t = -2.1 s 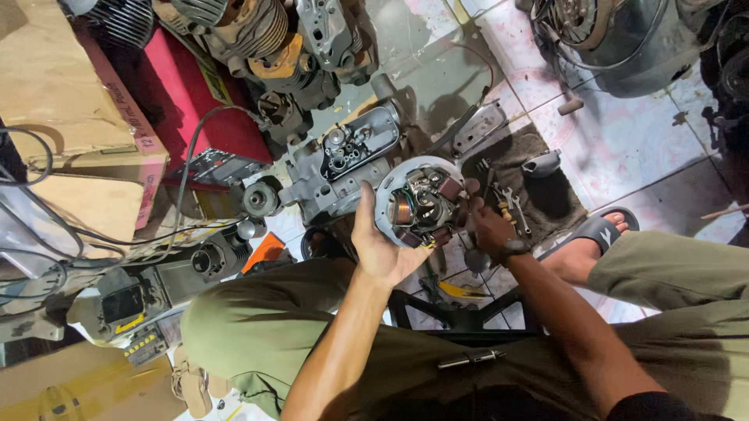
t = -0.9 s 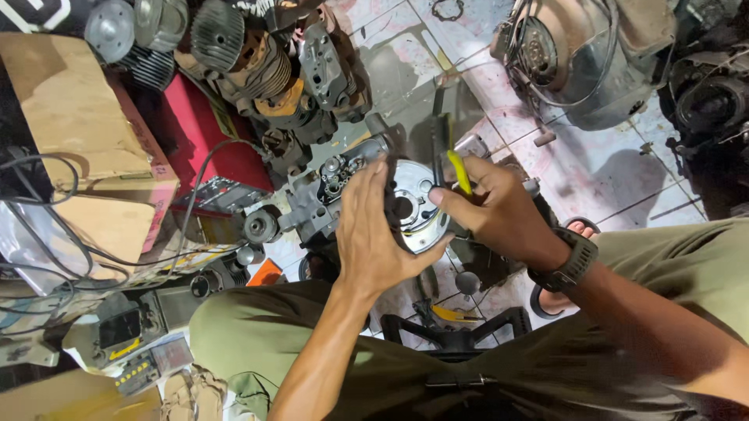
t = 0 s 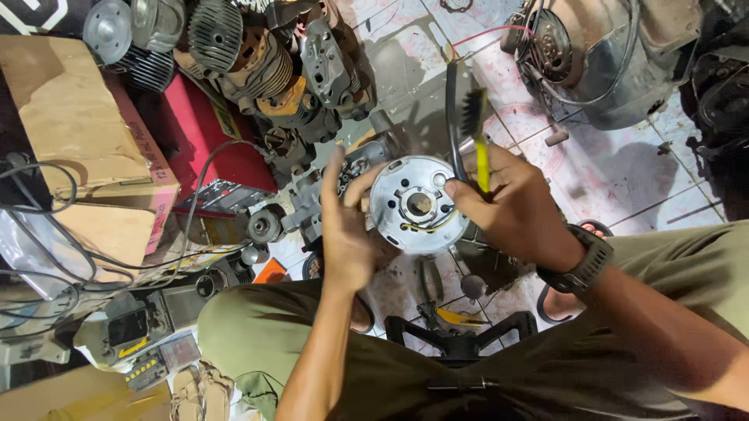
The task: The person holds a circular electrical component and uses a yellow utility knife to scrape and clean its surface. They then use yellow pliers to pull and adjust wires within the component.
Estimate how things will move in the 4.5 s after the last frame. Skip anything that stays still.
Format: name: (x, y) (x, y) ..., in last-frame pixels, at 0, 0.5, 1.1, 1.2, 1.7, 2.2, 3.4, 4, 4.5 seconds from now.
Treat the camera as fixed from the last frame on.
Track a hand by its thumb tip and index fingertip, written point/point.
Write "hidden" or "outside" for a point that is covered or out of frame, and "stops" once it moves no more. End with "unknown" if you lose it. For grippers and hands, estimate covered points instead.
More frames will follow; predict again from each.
round metal stator plate with coils and wires: (419, 205) (417, 218) (419, 221) (420, 223) (425, 224) (425, 227) (422, 228) (421, 232) (417, 233)
yellow-handled cleaning brush: (481, 154) (456, 178) (460, 178) (462, 183) (459, 188) (448, 197) (459, 187) (460, 189) (441, 226)
left hand: (414, 259)/(343, 159) (368, 199)/(411, 184) (377, 203)/(414, 191) (380, 202)/(420, 192) (386, 205)/(427, 197) (394, 208)/(432, 203) (390, 202)/(425, 201) (390, 200)/(423, 203) (392, 208)/(426, 211)
right hand: (450, 188)/(455, 177) (442, 204)/(454, 189) (463, 187)/(469, 180) (460, 193)/(458, 194) (439, 205)/(450, 201) (433, 215)/(439, 219) (446, 207)/(452, 207) (442, 207)/(450, 207) (422, 247)/(441, 253)

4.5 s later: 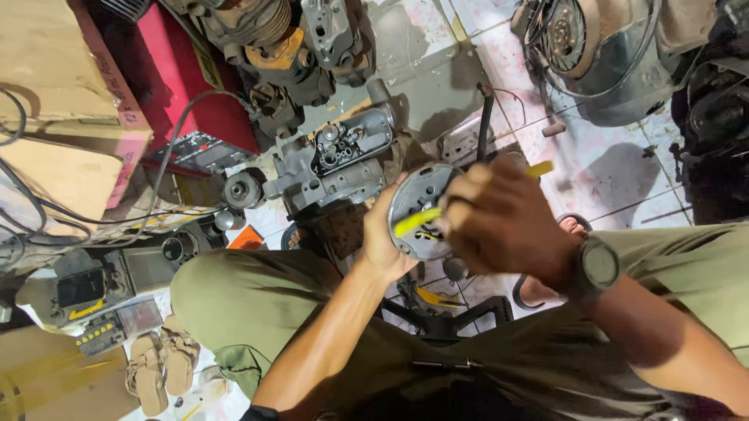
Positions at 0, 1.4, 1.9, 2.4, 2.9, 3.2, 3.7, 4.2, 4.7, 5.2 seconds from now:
yellow-handled cleaning brush: (462, 203) (469, 206) (469, 212) (471, 213) (476, 201) (477, 200) (470, 216) (473, 224) (475, 215) (492, 191)
left hand: (403, 181)/(437, 189) (405, 184)/(438, 188) (408, 185)/(434, 193) (404, 186)/(434, 191) (403, 182)/(438, 193) (405, 183)/(443, 195) (402, 189)/(436, 196) (407, 192)/(440, 204) (405, 185)/(441, 200) (395, 184)/(429, 190)
right hand: (441, 224)/(458, 233) (447, 223)/(461, 235) (447, 225)/(459, 237) (445, 239)/(466, 245) (453, 215)/(469, 226) (456, 215)/(473, 224) (441, 237)/(461, 240) (444, 243)/(468, 249) (447, 234)/(463, 243) (463, 198)/(477, 204)

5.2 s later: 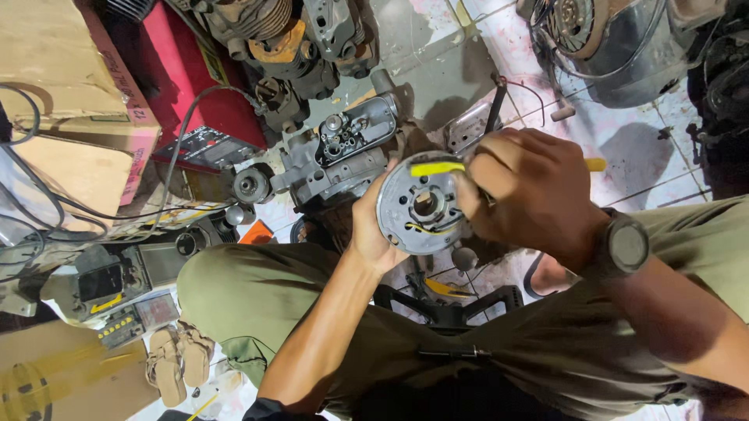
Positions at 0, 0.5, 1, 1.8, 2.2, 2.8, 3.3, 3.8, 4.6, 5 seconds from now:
round metal stator plate with coils and wires: (424, 203) (420, 202) (421, 199) (422, 202) (420, 202) (417, 200) (411, 195) (416, 202) stops
yellow-handled cleaning brush: (491, 167) (466, 184) (492, 162) (469, 184) (475, 181) (486, 167) (505, 164) (487, 173) (502, 165) (490, 171)
left hand: (395, 167)/(430, 172) (393, 167)/(431, 172) (388, 163)/(427, 165) (383, 167)/(424, 173) (385, 168)/(424, 171) (382, 163)/(425, 165) (372, 165)/(414, 162) (383, 165)/(423, 164) stops
right hand: (461, 176)/(476, 182) (442, 199)/(446, 202) (463, 171)/(478, 177) (438, 196)/(453, 202) (445, 191)/(464, 198) (457, 172)/(479, 186) (477, 170)/(502, 179) (456, 186)/(472, 198) (470, 178)/(492, 190) (465, 185)/(489, 195)

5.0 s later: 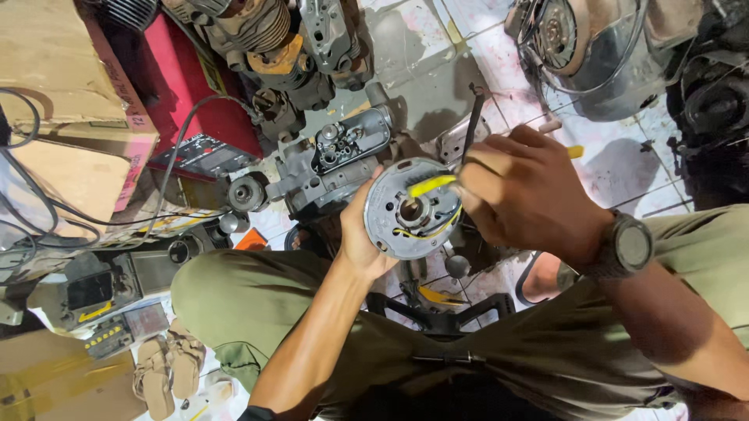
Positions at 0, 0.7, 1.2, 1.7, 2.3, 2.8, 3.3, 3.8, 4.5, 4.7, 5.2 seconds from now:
yellow-handled cleaning brush: (482, 173) (490, 162) (486, 166) (485, 168) (499, 151) (497, 157) (496, 154) (495, 155) (486, 167) (473, 182) (471, 186)
left hand: (383, 171)/(423, 170) (382, 178)/(429, 173) (380, 178)/(430, 173) (379, 178)/(424, 171) (379, 178)/(419, 172) (381, 175)/(427, 171) (380, 176)/(430, 170) (384, 177)/(428, 172) (391, 181)/(434, 178) (392, 182)/(439, 183) (394, 182)/(439, 188)
right hand: (458, 187)/(481, 197) (464, 184)/(474, 187) (462, 190)/(468, 190) (458, 190)/(465, 191) (467, 177)/(477, 179) (468, 177)/(479, 188) (464, 178)/(474, 181) (462, 177)/(476, 182) (461, 185)/(464, 188) (446, 197)/(456, 205) (439, 202)/(456, 216)

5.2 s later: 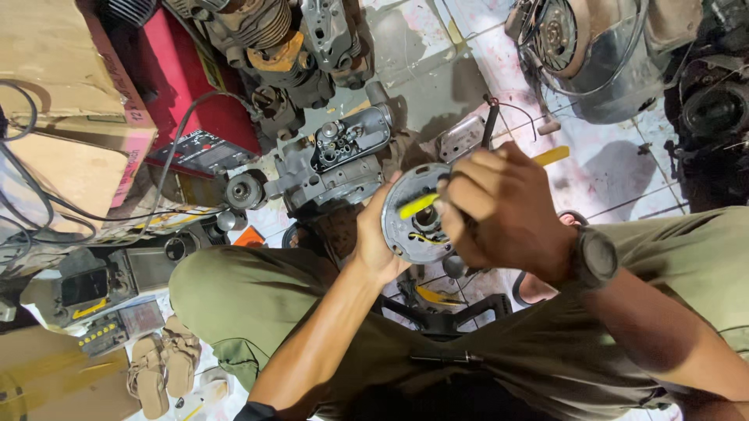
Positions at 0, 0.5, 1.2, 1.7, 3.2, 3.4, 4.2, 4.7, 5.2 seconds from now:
yellow-handled cleaning brush: (473, 186) (469, 183) (480, 172) (464, 196) (472, 187) (471, 193) (469, 187) (470, 192) (468, 198)
left hand: (395, 181)/(440, 188) (399, 179)/(442, 185) (395, 179)/(442, 177) (399, 179)/(431, 192) (404, 179)/(438, 195) (405, 180)/(439, 198) (407, 180)/(442, 191) (408, 181)/(440, 201) (404, 188)/(432, 206)
right hand: (440, 201)/(457, 216) (442, 197)/(454, 210) (449, 188)/(456, 194) (432, 216)/(449, 216) (449, 207)/(455, 207) (444, 216)/(458, 220) (443, 209)/(455, 208) (438, 216)/(450, 219) (438, 220)/(455, 222)

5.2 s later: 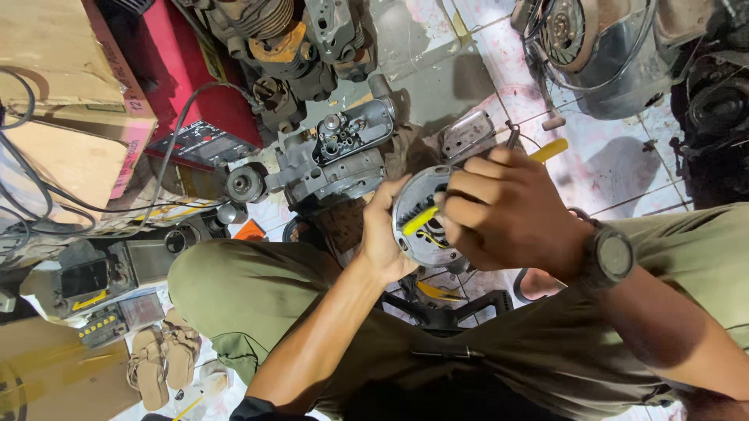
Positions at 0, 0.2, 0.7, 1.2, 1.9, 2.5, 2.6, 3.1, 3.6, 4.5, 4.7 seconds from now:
round metal stator plate with coils and wires: (432, 216) (435, 217) (437, 219) (438, 214) (438, 207) (437, 204) (439, 203) (431, 197) (435, 202) stops
yellow-handled cleaning brush: (473, 193) (484, 176) (489, 167) (480, 181) (496, 166) (492, 158) (494, 158) (476, 188) (498, 151) (509, 142) (511, 140)
left hand: (407, 183)/(435, 202) (413, 190)/(456, 188) (414, 187)/(454, 192) (413, 177)/(454, 190) (405, 190)/(459, 180) (399, 181)/(451, 173) (402, 174)/(455, 169) (399, 170)/(449, 171) (399, 173)/(446, 173) (399, 181)/(450, 179) (390, 170)/(450, 168)
right hand: (442, 216)/(460, 218) (451, 198)/(461, 203) (456, 192)/(465, 191) (451, 203)/(465, 210) (461, 188)/(468, 185) (465, 175)/(472, 173) (465, 176)/(475, 174) (443, 228)/(450, 227) (468, 170)/(472, 163) (479, 154)/(493, 149) (486, 154)/(491, 150)

